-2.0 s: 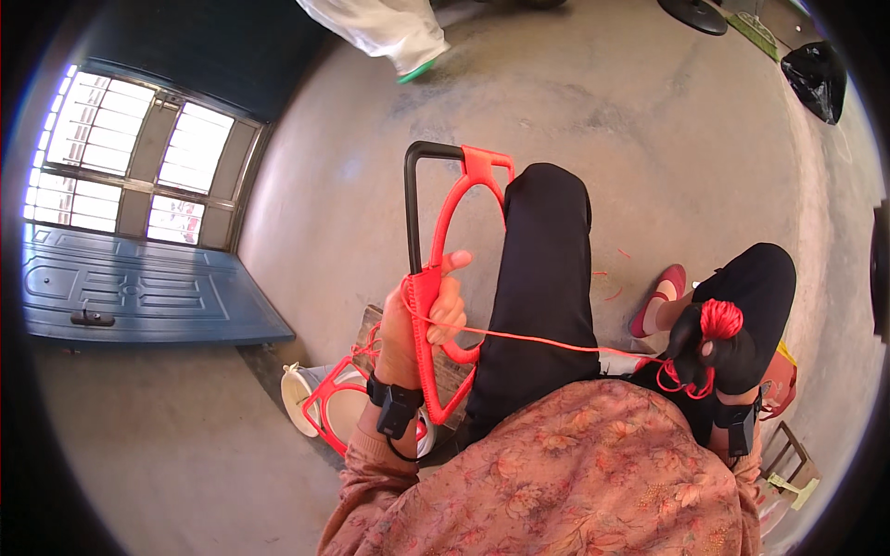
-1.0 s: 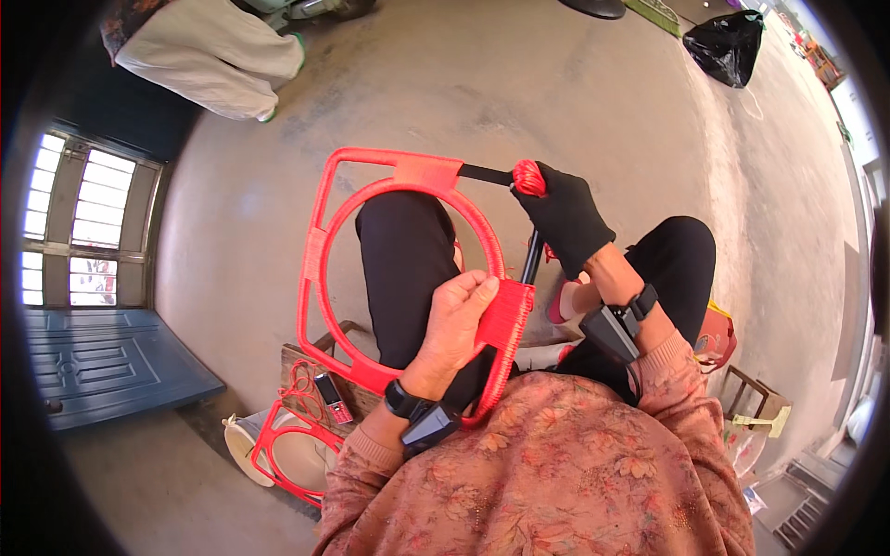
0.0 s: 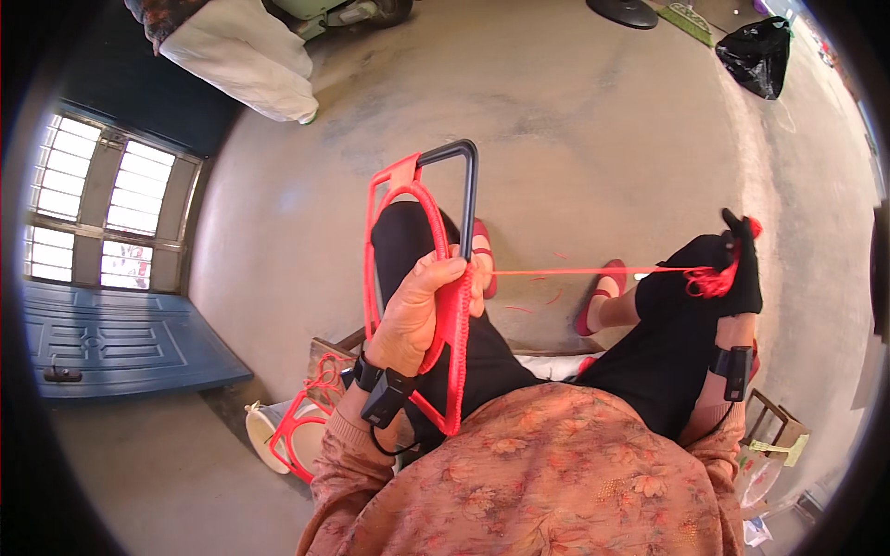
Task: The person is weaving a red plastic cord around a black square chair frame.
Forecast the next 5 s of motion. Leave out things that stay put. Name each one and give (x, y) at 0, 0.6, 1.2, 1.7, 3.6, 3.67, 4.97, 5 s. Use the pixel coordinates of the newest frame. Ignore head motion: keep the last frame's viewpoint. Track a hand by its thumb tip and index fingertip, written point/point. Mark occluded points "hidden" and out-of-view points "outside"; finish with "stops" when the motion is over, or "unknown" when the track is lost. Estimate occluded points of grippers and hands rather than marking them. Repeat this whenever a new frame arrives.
black square chair frame wrapped in red cord: (421, 281) (440, 279) (437, 283) stops
bundle of red plastic cord: (720, 271) (575, 352) (539, 213) (734, 283) (522, 183) (518, 194) (585, 261) (573, 265)
left hand: (454, 258)/(469, 264) (504, 244)/(512, 238) (528, 253)/(525, 240) (526, 263)/(538, 275) (538, 252)/(522, 227) (538, 254)/(529, 232) (533, 263)/(535, 252) (533, 262)/(536, 252)
right hand: (754, 225)/(735, 209) (553, 327)/(542, 313) (514, 223)/(518, 189) (748, 262)/(742, 252) (533, 231)/(514, 209) (550, 221)/(544, 191) (555, 260)/(554, 237) (547, 265)/(545, 239)

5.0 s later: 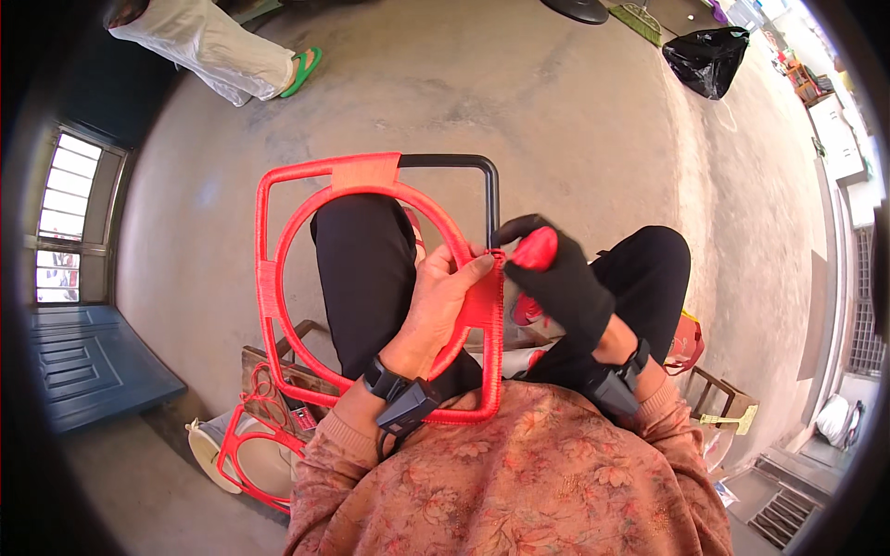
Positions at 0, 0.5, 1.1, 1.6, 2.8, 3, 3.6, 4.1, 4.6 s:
bundle of red plastic cord: (533, 261) (723, 249) (476, 227) (498, 211) (568, 291) (569, 275) (602, 222) (466, 175) (576, 218)
left hand: (486, 258)/(487, 247) (479, 245)/(481, 249) (481, 250)/(474, 234) (480, 244)/(476, 228) (481, 243)/(481, 237) (484, 247)/(489, 247) (489, 247)/(489, 245) (489, 246)/(478, 221) (489, 249)/(490, 248)
right hand: (505, 262)/(501, 234) (738, 234)/(723, 221) (497, 244)/(480, 219) (505, 254)/(502, 193) (547, 268)/(540, 275) (590, 230)/(577, 238) (601, 177)/(605, 169) (493, 214)/(478, 187) (607, 232)/(603, 216)

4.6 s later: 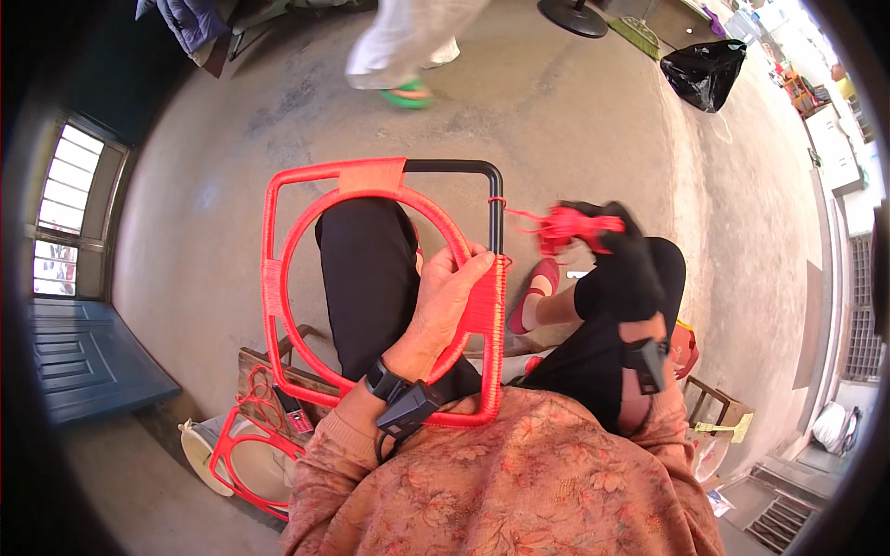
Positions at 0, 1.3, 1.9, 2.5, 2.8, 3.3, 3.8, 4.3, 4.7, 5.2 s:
bundle of red plastic cord: (573, 227) (576, 259) (480, 238) (500, 218) (596, 287) (660, 260) (569, 297) (585, 275) (589, 202) (475, 179)
left hand: (488, 255)/(489, 254) (485, 251)/(488, 251) (479, 246)/(461, 229) (479, 250)/(469, 230) (492, 258)/(490, 255) (491, 256)/(489, 258) (482, 253)/(478, 242) (483, 250)/(488, 252) (485, 249)/(480, 236) (484, 248)/(480, 224)
right hand: (603, 240)/(599, 224) (563, 213)/(550, 232) (494, 247)/(478, 236) (503, 220)/(505, 197) (593, 281)/(586, 262) (688, 235)/(681, 223) (548, 277)/(546, 279) (605, 221)/(597, 233) (591, 197)/(605, 162) (519, 202)/(523, 169)

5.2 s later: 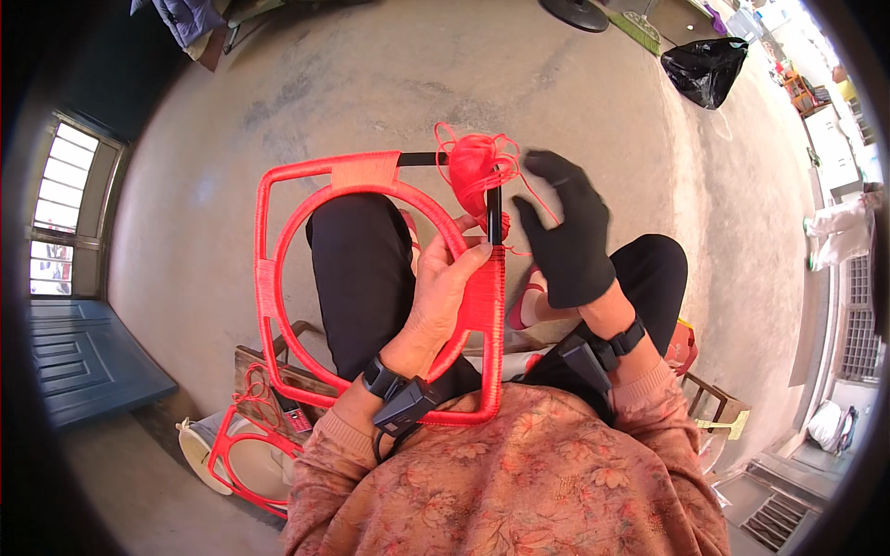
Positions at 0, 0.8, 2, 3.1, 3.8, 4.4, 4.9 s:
bundle of red plastic cord: (476, 174) (671, 278) (719, 275) (503, 200) (558, 272) (544, 260) (532, 281)
left hand: (484, 245)/(481, 221) (485, 246)/(482, 241) (482, 241)/(484, 244) (478, 240)/(469, 222) (487, 248)/(482, 236) (491, 243)/(493, 244) (489, 258)/(488, 262)
right hand: (522, 199)/(526, 164) (694, 236)/(684, 224) (754, 259)/(740, 245) (541, 278)/(531, 237) (566, 266)/(557, 255) (538, 209)/(531, 224) (503, 254)/(510, 270)

